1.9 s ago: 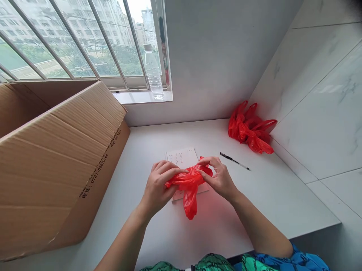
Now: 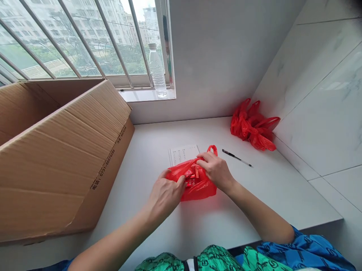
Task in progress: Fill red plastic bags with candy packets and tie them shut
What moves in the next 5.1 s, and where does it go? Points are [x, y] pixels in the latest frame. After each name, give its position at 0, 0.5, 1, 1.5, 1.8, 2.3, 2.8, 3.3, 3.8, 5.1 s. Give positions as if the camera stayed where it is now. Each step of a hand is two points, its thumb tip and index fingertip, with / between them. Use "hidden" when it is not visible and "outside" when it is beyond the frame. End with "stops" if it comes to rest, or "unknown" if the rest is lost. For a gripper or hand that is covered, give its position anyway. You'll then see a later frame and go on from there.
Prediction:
red plastic bag: [193, 181] [192, 179] [196, 174] [193, 172] [192, 177] [194, 180] [194, 180] [193, 179] [194, 176] [194, 174]
small red candy packet: hidden [189, 182] [191, 179] [190, 176] [202, 163] [186, 167] [187, 166] [186, 174] [190, 180] hidden
left hand: [184, 184]/[184, 183] [177, 185]/[178, 169] [187, 182]/[194, 170] [185, 178]/[186, 166] [183, 174]/[185, 168] [177, 169]/[177, 172] [183, 173]/[182, 178] [179, 173]/[184, 175] [181, 177]/[184, 166] [186, 177]/[185, 163]
right hand: [204, 164]/[199, 166] [208, 181]/[201, 165] [195, 179]/[193, 174] [193, 181]/[192, 173] [197, 170]/[197, 161] [191, 170]/[188, 167] [192, 169]/[189, 165] [191, 175]/[191, 173] [195, 173]/[196, 169] [198, 169]/[192, 165]

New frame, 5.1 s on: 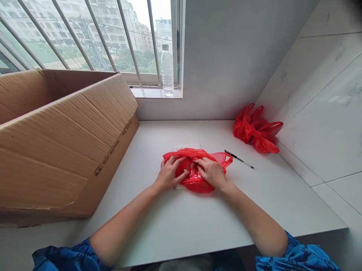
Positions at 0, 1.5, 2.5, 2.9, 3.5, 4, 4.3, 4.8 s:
red plastic bag: [195, 170] [195, 169] [196, 166] [196, 165] stops
red and gold candy packet: hidden [191, 171] [197, 156] [189, 164] [194, 158] [192, 159] [191, 159] [191, 163]
left hand: [187, 172]/[187, 159] [186, 171]/[186, 162] [180, 157]/[184, 150] [184, 158]/[183, 160] [183, 157]/[181, 163] [180, 154]/[178, 162] [179, 153]/[177, 161] [173, 147]/[173, 146]
right hand: [199, 166]/[194, 161] [198, 168]/[194, 165] [207, 153]/[205, 161] [195, 165]/[194, 166] [202, 157]/[198, 160] [198, 161]/[196, 165] [197, 163]/[196, 168] [215, 151]/[226, 163]

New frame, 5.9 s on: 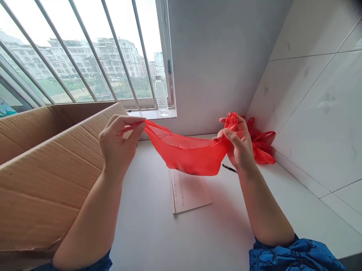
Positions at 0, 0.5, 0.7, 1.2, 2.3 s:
red plastic bag: [191, 154] [190, 162] [190, 165] [189, 168] [188, 175]
left hand: [147, 126]/[145, 120] [194, 159]/[191, 137] [188, 156]/[191, 158] [184, 148]/[184, 159] [179, 175]/[176, 161]
right hand: [226, 130]/[227, 117] [195, 144]/[187, 142] [197, 140]/[190, 140] [190, 157]/[189, 160] [199, 186]/[197, 160]

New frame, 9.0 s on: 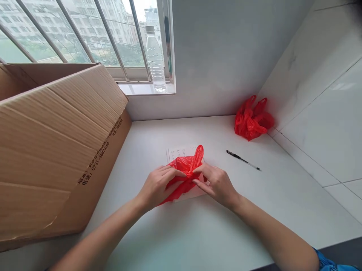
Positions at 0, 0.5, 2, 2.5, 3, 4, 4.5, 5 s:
red plastic bag: [184, 175] [184, 171] [189, 186] [186, 179] [189, 179] [179, 179] stops
red candy packet with white pattern: hidden hidden hidden [182, 175] [182, 175] [177, 176] [175, 170] [178, 171]
left hand: [182, 180]/[185, 179] [161, 161]/[164, 159] [184, 201]/[179, 203] [192, 219]/[170, 208] [182, 208]/[178, 208] [164, 175]/[165, 178] [167, 167]/[167, 169] [168, 168]/[171, 161]
right hand: [195, 180]/[194, 176] [216, 167]/[215, 167] [201, 184]/[194, 186] [194, 193]/[198, 159] [209, 174]/[208, 167] [195, 188]/[190, 192] [198, 182]/[195, 177] [194, 185]/[196, 182]

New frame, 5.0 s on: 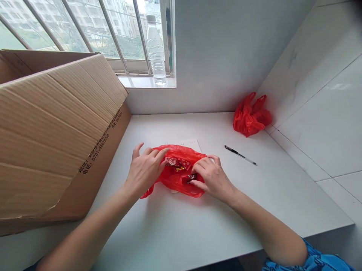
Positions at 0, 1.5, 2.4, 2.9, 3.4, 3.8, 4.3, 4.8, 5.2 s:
red plastic bag: [178, 170] [174, 172] [180, 173] [181, 167] [181, 163] [183, 164] [184, 163] [196, 158] [195, 155]
small dark candy packet: [192, 178] [187, 169] [195, 169] [192, 164] [189, 157] hidden hidden hidden hidden
left hand: [167, 160]/[170, 154] [185, 173]/[184, 158] [176, 163]/[180, 163] [166, 175]/[169, 155] [162, 175]/[169, 151] [157, 182]/[164, 157] [146, 201]/[155, 187] [145, 182]/[139, 131] [166, 148]/[164, 130]
right hand: [192, 177]/[194, 174] [195, 173]/[192, 161] [199, 171]/[198, 171] [198, 161]/[200, 163] [192, 154]/[199, 156] [212, 166]/[211, 159] [236, 154]/[234, 157] [248, 107]/[246, 123] [224, 132]/[224, 97]

